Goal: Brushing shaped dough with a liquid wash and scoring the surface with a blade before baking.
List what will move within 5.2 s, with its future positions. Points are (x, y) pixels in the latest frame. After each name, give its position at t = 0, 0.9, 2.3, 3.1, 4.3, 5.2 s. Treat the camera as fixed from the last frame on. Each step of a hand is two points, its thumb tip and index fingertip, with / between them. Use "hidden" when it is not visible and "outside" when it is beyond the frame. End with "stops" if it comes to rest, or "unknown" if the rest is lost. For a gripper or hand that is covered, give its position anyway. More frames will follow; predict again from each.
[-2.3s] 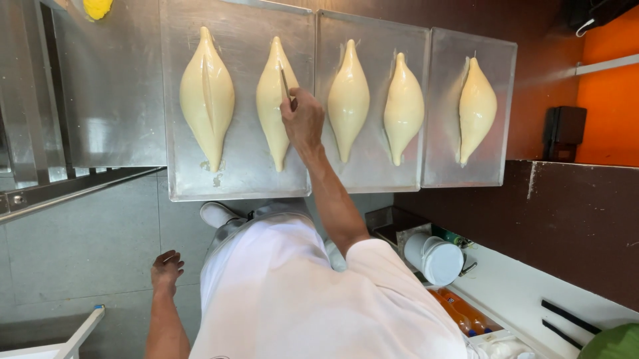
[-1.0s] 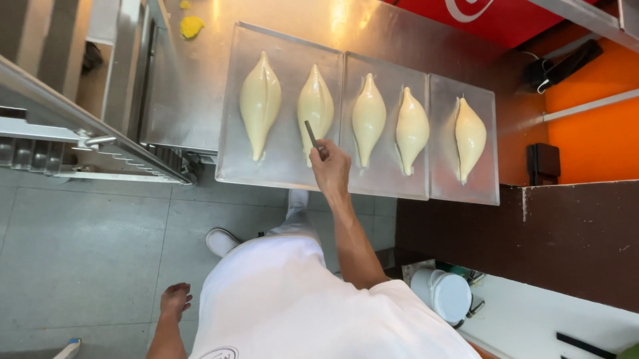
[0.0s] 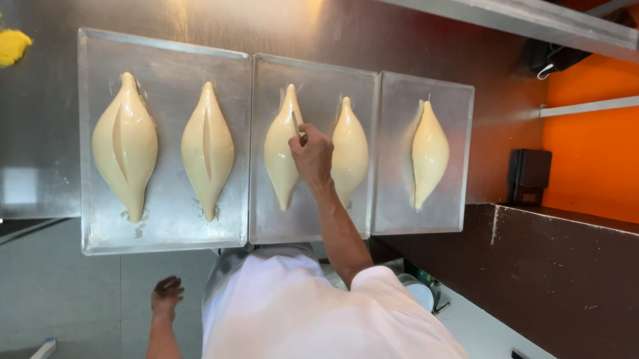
thin metal scoring blade: (297, 126) (290, 129) (296, 120) (291, 121) (294, 174) (297, 131)
right hand: (297, 136)/(298, 128) (294, 143)/(293, 142) (297, 136)/(298, 128) (293, 135)/(293, 129) (296, 189)/(295, 189) (297, 145)/(299, 144)

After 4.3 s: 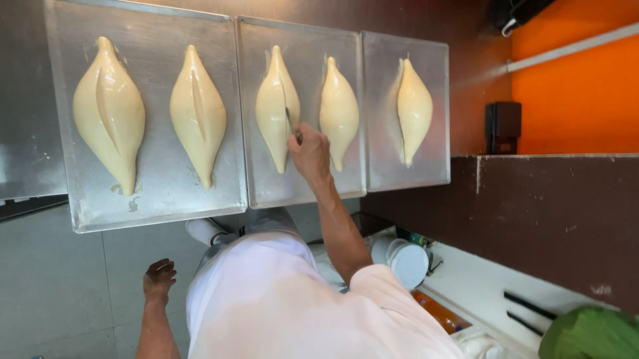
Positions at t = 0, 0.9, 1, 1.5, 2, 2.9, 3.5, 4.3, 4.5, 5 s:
thin metal scoring blade: (291, 123) (289, 79) (286, 79) (286, 78) (284, 76) (292, 147) (286, 76) (328, 164) (356, 144) (367, 78)
left hand: (171, 268)/(168, 261) (177, 247)/(171, 243) (177, 244)/(171, 241) (175, 254)/(169, 250) (177, 253)/(171, 250) (166, 275)/(161, 269) (180, 252)/(175, 250) (164, 284)/(162, 280) (184, 262)/(180, 258) (248, 224)/(241, 221)
right hand: (295, 137)/(293, 138) (290, 94)/(292, 93) (289, 93)/(291, 91) (288, 91)/(290, 88) (287, 89)/(289, 86) (297, 160)/(296, 157) (290, 91)/(290, 89) (327, 181)/(330, 175) (354, 161)/(358, 155) (371, 92)/(369, 87)

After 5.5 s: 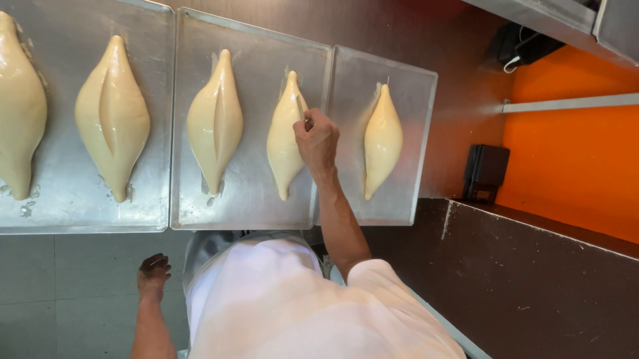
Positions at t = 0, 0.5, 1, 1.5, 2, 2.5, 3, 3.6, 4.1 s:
thin metal scoring blade: (301, 110) (296, 160) (306, 163) (307, 112) (299, 113) (299, 113) (297, 162) (307, 123) (303, 119)
left hand: (167, 260)/(165, 255) (161, 276)/(159, 269) (154, 278)/(151, 271) (173, 252)/(171, 248) (174, 264)/(171, 255) (173, 262)/(169, 258) (163, 265)/(160, 260) (172, 257)/(169, 252) (171, 254)/(168, 250)
right hand: (305, 123)/(304, 125) (298, 175)/(301, 183) (307, 184)/(310, 175) (310, 128)/(308, 129) (302, 128)/(301, 126) (301, 126)/(301, 120) (299, 178)/(298, 172) (307, 141)/(309, 134) (305, 134)/(305, 127)

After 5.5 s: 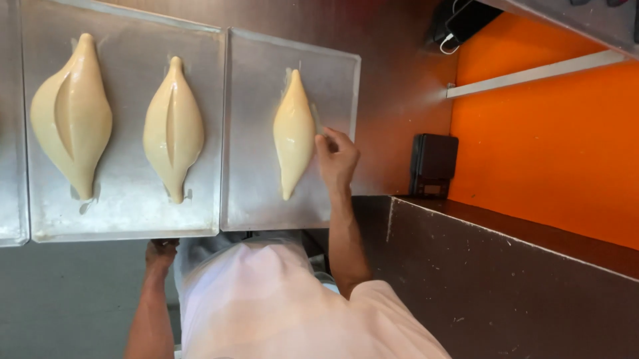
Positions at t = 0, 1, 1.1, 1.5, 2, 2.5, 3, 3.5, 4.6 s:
thin metal scoring blade: (318, 120) (306, 138) (305, 163) (324, 186) (306, 113) (302, 105) (303, 130) (319, 163) (304, 109)
left hand: (170, 245)/(176, 241) (174, 264)/(169, 259) (171, 273)/(167, 267) (165, 299)/(165, 296) (190, 257)/(188, 247) (196, 269)/(196, 265) (188, 260)/(183, 256) (161, 293)/(163, 289) (187, 266)/(182, 261)
right hand: (321, 136)/(323, 128) (307, 157)/(307, 151) (307, 181)/(306, 174) (322, 202)/(326, 194) (311, 129)/(307, 123) (306, 119)/(302, 118) (307, 145)/(305, 139) (320, 180)/(323, 172) (305, 124)/(306, 118)

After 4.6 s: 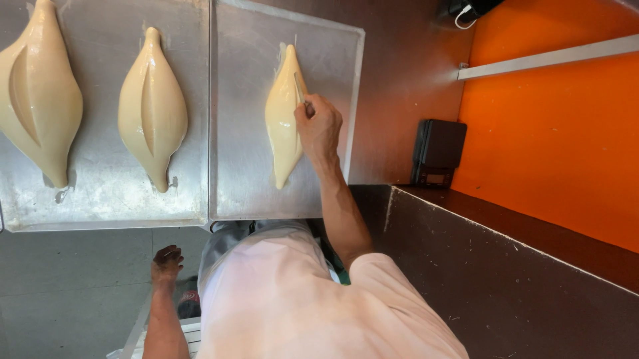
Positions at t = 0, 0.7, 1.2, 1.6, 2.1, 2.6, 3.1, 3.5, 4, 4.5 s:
thin metal scoring blade: (300, 89) (299, 122) (317, 134) (303, 94) (301, 96) (302, 135) (315, 213) (371, 183) (427, 126) (327, 98)
left hand: (178, 252)/(174, 246) (177, 255)/(173, 250) (168, 267)/(168, 261) (176, 254)/(174, 246) (174, 264)/(173, 257) (172, 261)/(171, 255) (146, 293)/(146, 291) (160, 275)/(160, 270) (191, 228)/(192, 228) (192, 260)/(187, 258)
right hand: (301, 107)/(303, 99) (302, 140)/(300, 135) (319, 156)/(322, 149) (306, 113)/(308, 118) (305, 112)/(307, 120) (304, 153)/(304, 155) (313, 229)/(315, 223) (365, 205)/(369, 196) (419, 154)/(423, 148) (327, 123)/(332, 114)

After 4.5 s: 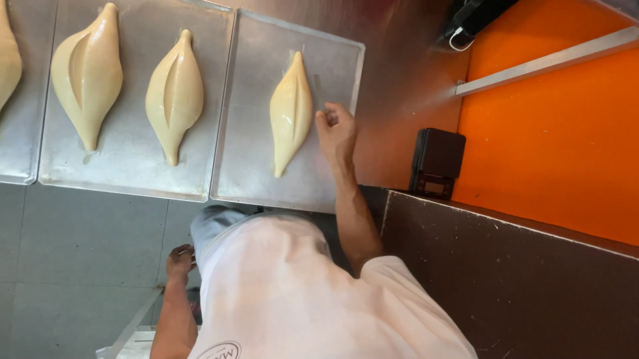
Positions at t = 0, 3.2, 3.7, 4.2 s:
right hand: (319, 115)/(324, 107) (74, 267)/(70, 247) (113, 207)/(108, 203) (123, 184)/(123, 174)

